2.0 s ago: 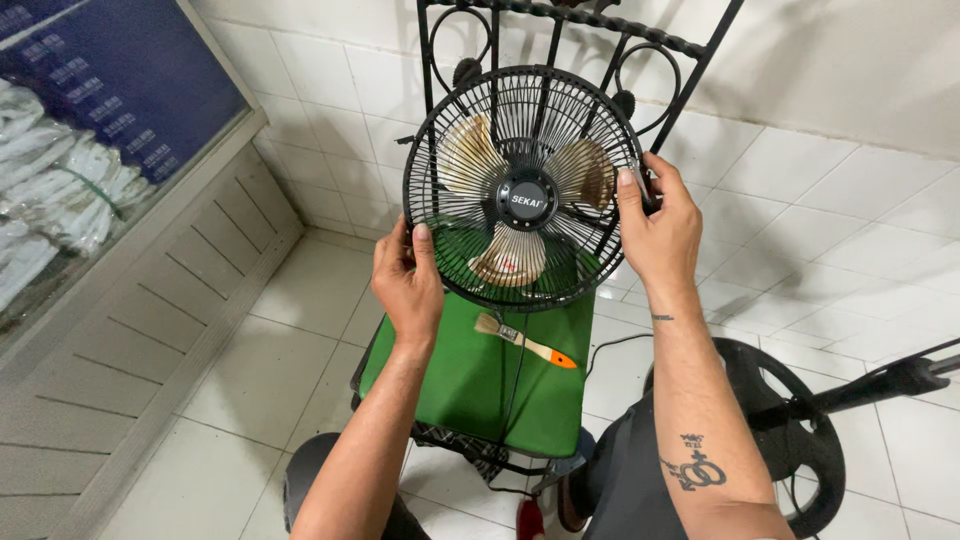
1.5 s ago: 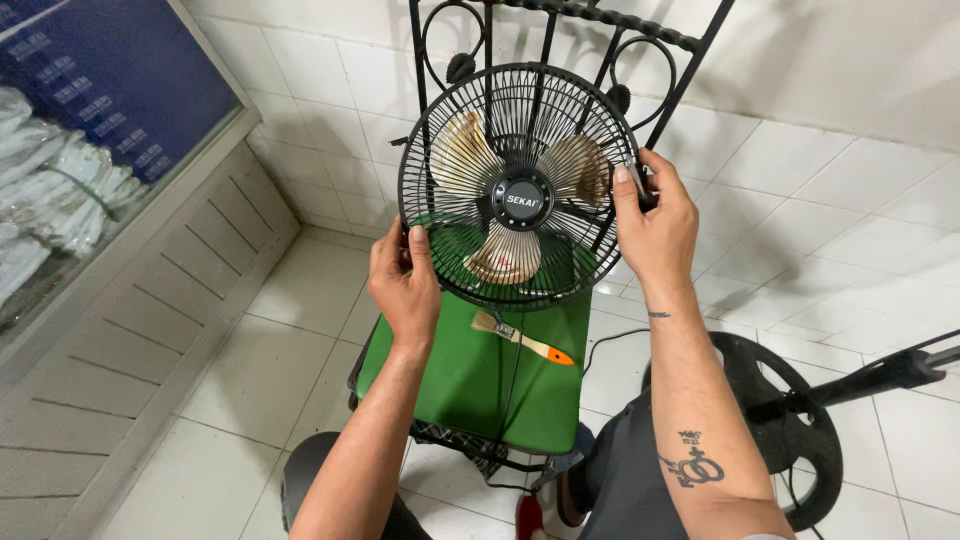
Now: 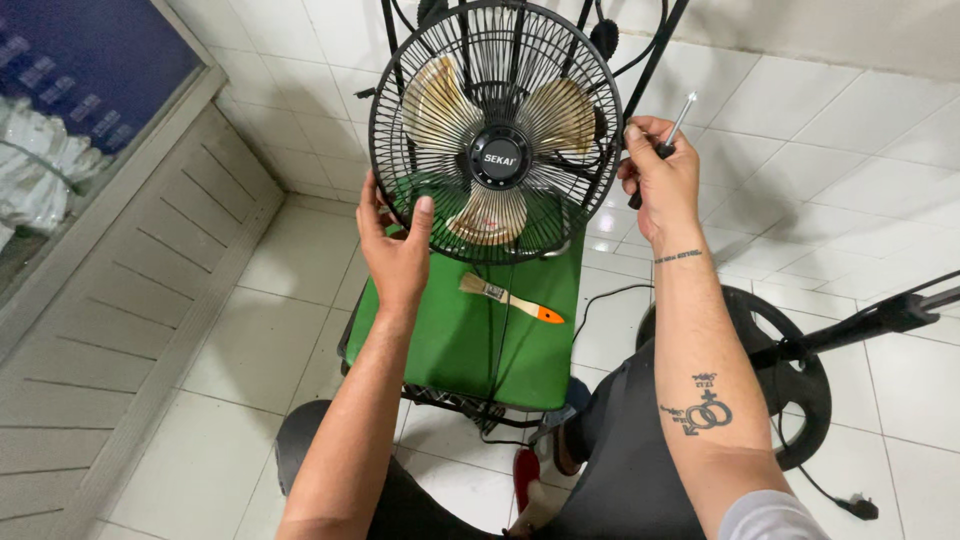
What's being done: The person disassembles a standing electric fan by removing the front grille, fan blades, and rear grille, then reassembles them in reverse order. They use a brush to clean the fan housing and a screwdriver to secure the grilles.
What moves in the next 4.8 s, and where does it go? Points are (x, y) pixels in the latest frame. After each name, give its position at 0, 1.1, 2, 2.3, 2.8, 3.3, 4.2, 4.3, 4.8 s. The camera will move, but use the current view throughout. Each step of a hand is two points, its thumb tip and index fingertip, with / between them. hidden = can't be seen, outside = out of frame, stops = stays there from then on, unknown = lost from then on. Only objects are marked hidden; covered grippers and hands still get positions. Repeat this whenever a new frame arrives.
black-handled screwdriver: (663, 150) (628, 146) (614, 144) (608, 142) (607, 148) (608, 150) (578, 230) (564, 241) (553, 258)
left hand: (427, 201)/(374, 174) (454, 210)/(378, 174) (435, 136)/(348, 97) (421, 130)/(362, 108) (474, 284)/(433, 199) (488, 265)/(445, 208) (494, 300)/(440, 261) (489, 290)/(438, 262) (439, 261)/(411, 231)
right hand: (632, 129)/(634, 127) (577, 148)/(611, 113) (559, 155)/(615, 112) (554, 152)/(617, 114) (553, 155)/(617, 113) (554, 156)/(619, 113) (568, 241)/(574, 231) (544, 255)/(555, 248) (535, 273)/(556, 250)

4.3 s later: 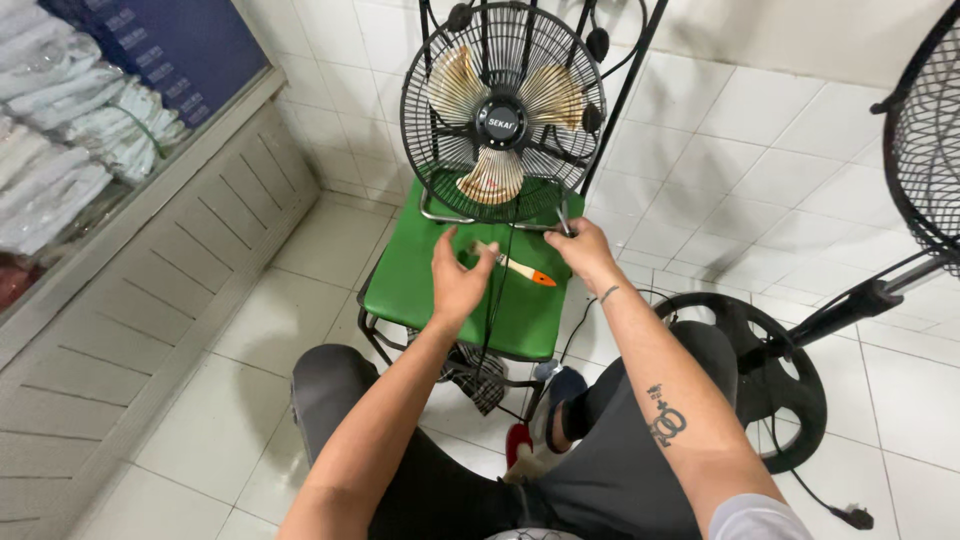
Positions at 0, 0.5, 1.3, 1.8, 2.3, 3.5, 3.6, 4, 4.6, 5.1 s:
black-handled screwdriver: (564, 222) (554, 236) outside outside outside (568, 254) (541, 257) (511, 255) (497, 238) (497, 238)
paintbrush with orange-tipped handle: (516, 266) (516, 266) (516, 266) (516, 266) (516, 266) (459, 278) (434, 270) (453, 261) (620, 260) (574, 263)
left hand: (494, 252)/(452, 227) (453, 227)/(430, 202) (496, 241)/(479, 210) (485, 209)/(486, 186) (482, 210)/(486, 192) (432, 287)/(438, 267) (405, 285)/(407, 267) (415, 270)/(420, 260) (575, 249)/(583, 245) (536, 268)/(546, 256)
right hand: (546, 232)/(556, 229) (536, 246)/(557, 229) (526, 46)/outside (484, 11)/(535, 15) (500, 14)/(546, 21) (572, 268)/(567, 247) (550, 272)/(542, 245) (521, 267)/(526, 239) (653, 268)/(640, 252) (595, 272)/(591, 261)

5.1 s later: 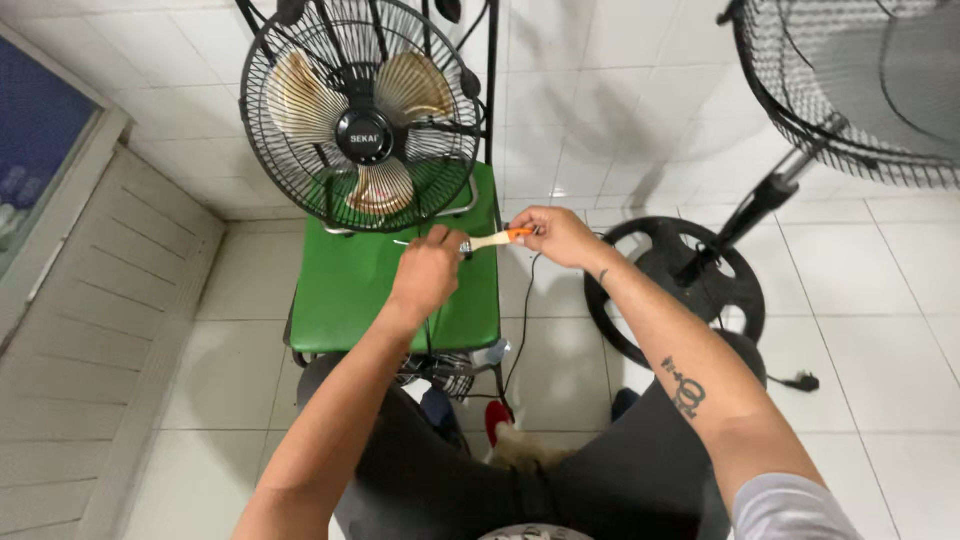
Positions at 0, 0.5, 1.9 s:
paintbrush with orange-tipped handle: (489, 240) hidden (441, 217)
left hand: (457, 255)/(462, 240) (472, 242)/(476, 220) (677, 50)/(617, 38)
right hand: (518, 240)/(511, 229) (479, 244)/(481, 236) (957, 153)/(905, 144)

